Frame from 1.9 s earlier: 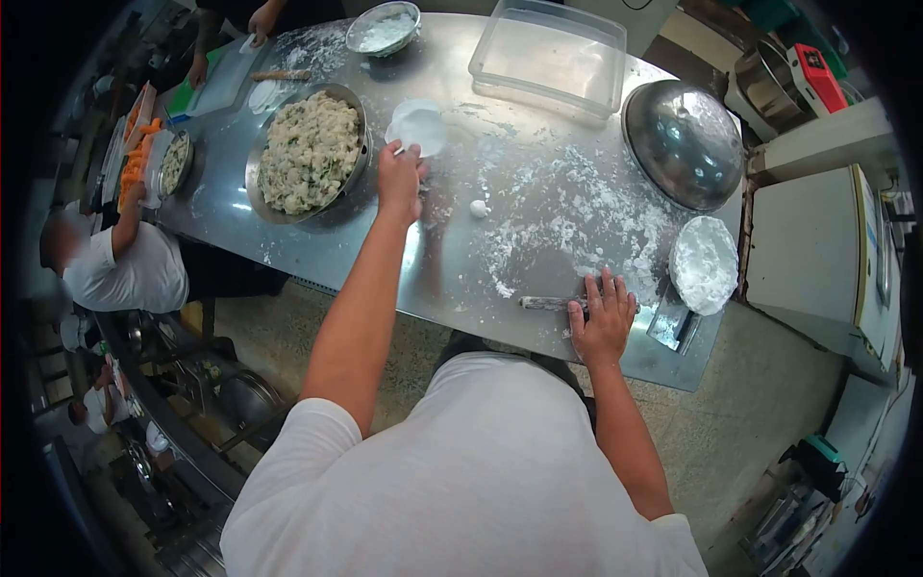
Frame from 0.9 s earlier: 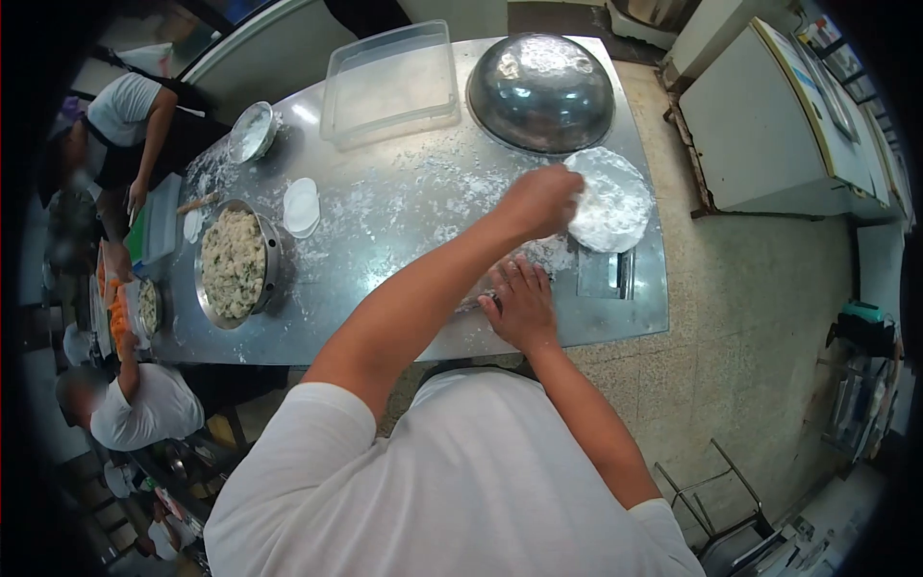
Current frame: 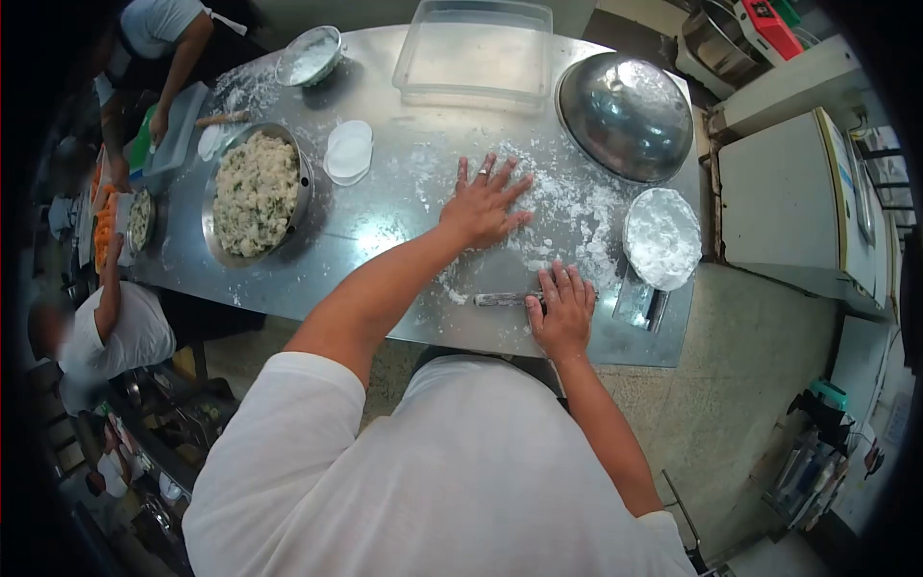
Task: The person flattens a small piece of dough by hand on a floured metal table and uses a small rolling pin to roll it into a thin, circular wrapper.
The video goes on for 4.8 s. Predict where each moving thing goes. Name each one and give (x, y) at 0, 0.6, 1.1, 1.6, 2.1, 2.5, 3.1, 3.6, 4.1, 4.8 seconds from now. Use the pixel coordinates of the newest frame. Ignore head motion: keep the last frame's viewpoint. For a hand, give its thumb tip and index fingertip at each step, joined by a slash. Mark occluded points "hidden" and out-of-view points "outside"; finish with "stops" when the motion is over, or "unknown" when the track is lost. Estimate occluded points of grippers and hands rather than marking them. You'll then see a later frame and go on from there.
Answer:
small white dough piece: hidden (488, 223) (503, 230) (498, 251) (503, 255) (504, 266) (498, 250) (554, 175) (540, 208) (503, 261)
small dark rolling pin: (531, 299) (530, 296) (531, 296) (528, 253) (527, 257) (525, 281) (522, 259) (528, 295) (529, 294) (514, 293)
left hand: (527, 210)/(529, 171) (484, 231)/(482, 224) (504, 226)/(497, 219) (499, 238)/(491, 234) (501, 250)/(493, 243) (501, 266)/(496, 261) (493, 249)/(486, 242) (544, 183)/(545, 174) (534, 201)/(526, 193) (494, 248)/(488, 242)
right hand: (531, 295)/(544, 268) (531, 292)/(544, 268) (531, 295)/(544, 271) (517, 220)/(540, 185) (515, 222)/(537, 185) (516, 266)/(536, 230) (508, 223)/(531, 188) (527, 295)/(542, 264) (528, 292)/(543, 263) (520, 288)/(539, 250)

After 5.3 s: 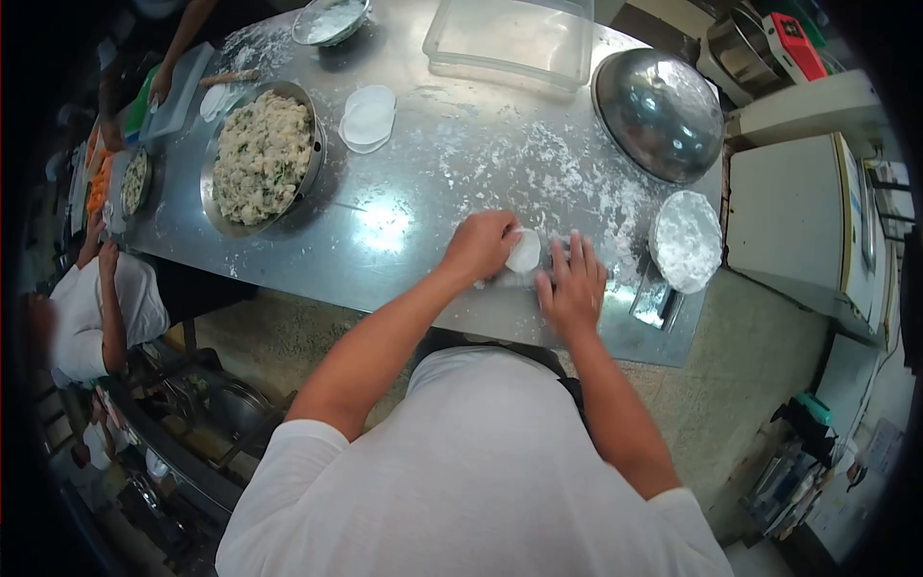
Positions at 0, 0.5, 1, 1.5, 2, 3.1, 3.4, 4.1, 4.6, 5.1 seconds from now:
small white dough piece: (522, 250) (519, 248) (520, 249) (516, 248) (514, 252) (510, 260) (515, 247) (509, 262) (483, 253) (439, 221)
small dark rolling pin: (535, 280) (535, 282) (535, 287) (539, 292) (538, 294) (539, 291) (538, 267) (537, 292) (548, 278) (568, 191)
left hand: (517, 232)/(512, 224) (510, 226)/(506, 219) (513, 228)/(509, 218) (506, 231)/(502, 220) (503, 235)/(500, 223) (500, 248)/(502, 239) (506, 228)/(512, 217) (498, 250)/(498, 242) (480, 256)/(478, 247) (431, 208)/(428, 178)
right hand: (538, 269)/(562, 230) (536, 281)/(561, 243) (538, 280)/(563, 245) (536, 275)/(560, 238) (537, 279)/(559, 242) (535, 274)/(552, 239) (532, 243)/(554, 206) (531, 275)/(548, 238) (548, 289)/(559, 258) (470, 216)/(497, 141)

